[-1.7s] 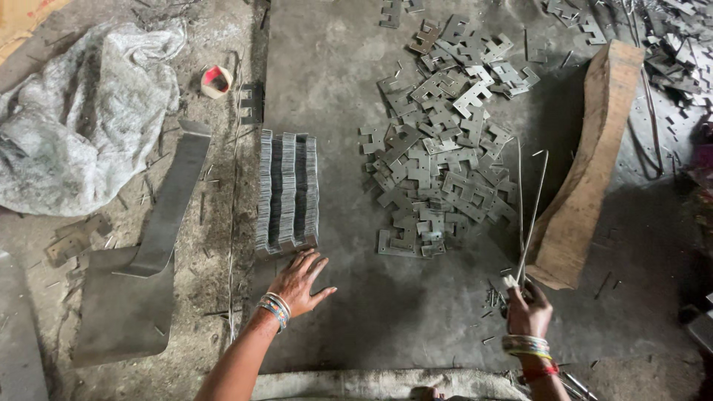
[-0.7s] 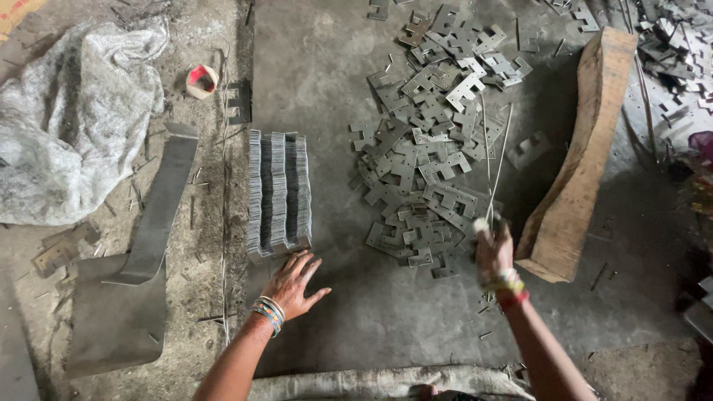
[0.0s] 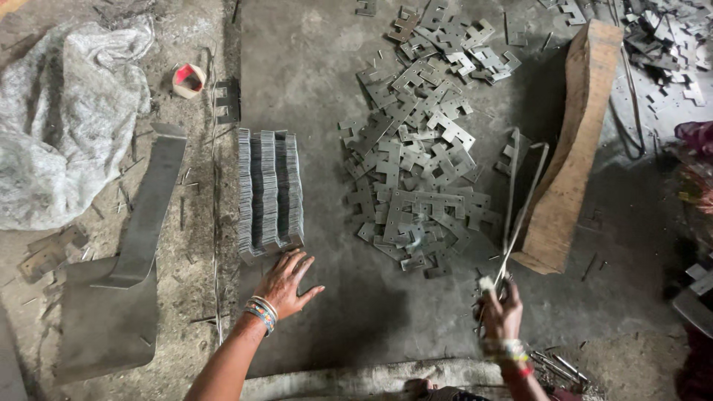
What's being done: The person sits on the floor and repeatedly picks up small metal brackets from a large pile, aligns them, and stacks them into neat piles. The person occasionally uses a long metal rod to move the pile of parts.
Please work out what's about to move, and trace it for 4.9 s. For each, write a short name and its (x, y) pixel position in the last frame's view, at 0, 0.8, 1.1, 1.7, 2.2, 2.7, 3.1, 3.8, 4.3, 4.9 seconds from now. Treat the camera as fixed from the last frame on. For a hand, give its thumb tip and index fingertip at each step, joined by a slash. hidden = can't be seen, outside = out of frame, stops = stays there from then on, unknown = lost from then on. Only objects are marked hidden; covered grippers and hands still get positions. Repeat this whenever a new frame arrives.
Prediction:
long bent metal rod: (515, 223) (475, 204) (452, 222) (491, 225) stops
right hand: (485, 287)/(497, 274) (466, 266)/(479, 244) (447, 286)/(459, 263) (444, 346)/(433, 324) (424, 384)/(421, 363) (429, 379)/(417, 359) (422, 375)/(413, 357) (414, 380)/(404, 365) (415, 370)/(404, 358) (408, 369)/(403, 351)

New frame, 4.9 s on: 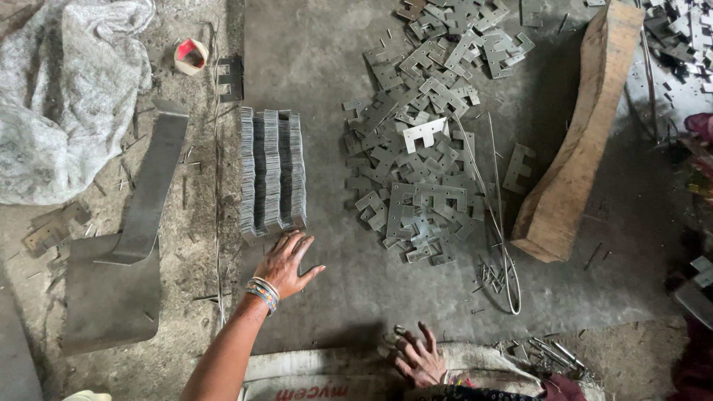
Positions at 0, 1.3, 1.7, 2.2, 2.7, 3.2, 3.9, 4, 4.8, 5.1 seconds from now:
left hand: (321, 268)/(309, 236) (320, 266)/(308, 235) (320, 267)/(308, 235) (321, 269)/(308, 236) (322, 270)/(310, 240) (358, 245)/(375, 259) (357, 247)/(369, 251) (356, 247)/(371, 252) (367, 256)/(371, 259) (372, 255)/(357, 278)
right hand: (404, 353)/(400, 335) (409, 359)/(400, 345) (404, 356)/(402, 338) (413, 301)/(409, 288) (389, 249)/(399, 230) (413, 257)/(407, 244) (437, 224)/(437, 205) (422, 234)/(426, 217) (438, 215)/(439, 192) (450, 214)/(452, 207)

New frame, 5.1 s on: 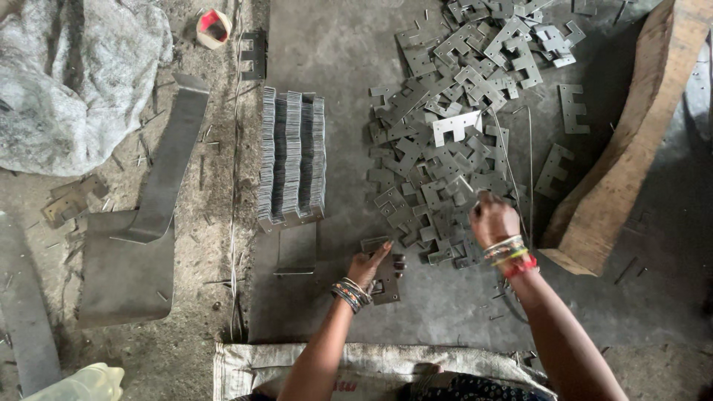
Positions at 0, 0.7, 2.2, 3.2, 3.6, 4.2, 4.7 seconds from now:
left hand: (387, 247)/(371, 269) (387, 253)/(386, 250) (381, 252)/(381, 257) (377, 248)/(379, 246) (363, 241)/(371, 243) (360, 241)/(358, 239) (364, 243)/(368, 239)
right hand: (475, 211)/(477, 204) (431, 228)/(443, 212) (423, 242)/(418, 227) (409, 240)/(422, 215) (414, 256)/(416, 241) (423, 256)/(419, 240) (456, 247)/(464, 222)

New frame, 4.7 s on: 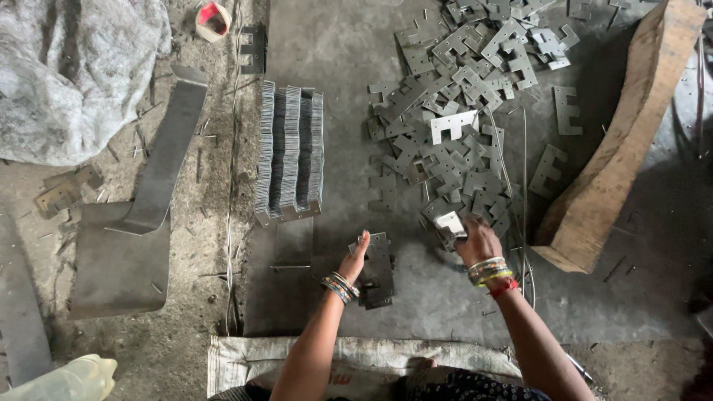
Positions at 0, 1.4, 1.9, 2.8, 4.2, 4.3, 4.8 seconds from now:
bunch of E-shaped metal brackets: (377, 270) (372, 267) (378, 267) (408, 251) (436, 271) (441, 273) (305, 224)
left hand: (364, 237)/(368, 233) (375, 248)/(378, 243) (383, 243)/(381, 243) (400, 272)/(401, 265) (418, 273)/(424, 259) (419, 272)/(425, 258) (303, 242)/(300, 218)
right hand: (455, 242)/(463, 217) (385, 231)/(378, 204) (464, 284)/(477, 271) (437, 288)/(457, 259) (433, 287)/(453, 255) (433, 287)/(454, 255) (430, 291)/(450, 264)

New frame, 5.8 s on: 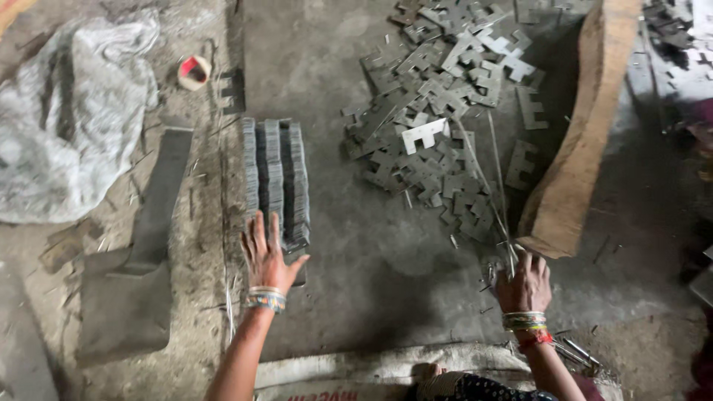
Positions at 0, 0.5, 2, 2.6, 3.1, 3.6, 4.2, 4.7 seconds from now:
long bent metal rod: (498, 206) (497, 201) (523, 217) (499, 287) (499, 290) (453, 212) (509, 212) (506, 208)
pile of loose metal brackets: (435, 131) (435, 131) (440, 120) (433, 132) (424, 156) (418, 155) (420, 162) (418, 162)
left hand: (306, 257)/(271, 213) (320, 247)/(292, 216) (321, 246)/(295, 219) (319, 245)/(294, 218) (319, 244)/(293, 218) (316, 243)/(290, 219) (322, 244)/(301, 219) (363, 178)/(350, 155)
right hand: (499, 272)/(515, 253) (499, 269)/(511, 268) (496, 276)/(518, 252) (538, 358)/(558, 333) (530, 366)/(540, 347) (460, 291)/(468, 262) (504, 266)/(511, 236) (421, 170)/(407, 166)

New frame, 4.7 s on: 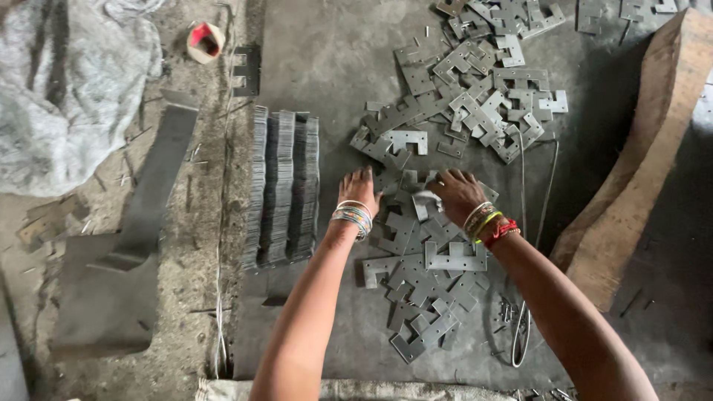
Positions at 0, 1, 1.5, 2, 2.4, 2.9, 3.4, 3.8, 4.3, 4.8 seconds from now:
bunch of E-shaped metal brackets: hidden hidden (400, 309) (367, 307) (363, 316) (364, 312) (363, 312) (363, 316) (363, 311) (364, 318)
left hand: (379, 194)/(368, 166) (407, 298)/(421, 303) (395, 294)/(392, 277) (357, 302)/(364, 292) (354, 300)/(360, 292) (350, 292)/(366, 297) (344, 296)/(350, 290) (340, 296)/(344, 286) (340, 302)/(342, 281) (361, 318)/(361, 309)
right hand: (447, 197)/(431, 188) (464, 326)/(462, 321) (454, 321)/(451, 302) (435, 330)/(416, 317) (440, 338)/(421, 316) (423, 335)/(406, 324) (425, 305)/(433, 278) (414, 341)/(422, 313) (418, 338)/(419, 331) (453, 277)/(448, 256)

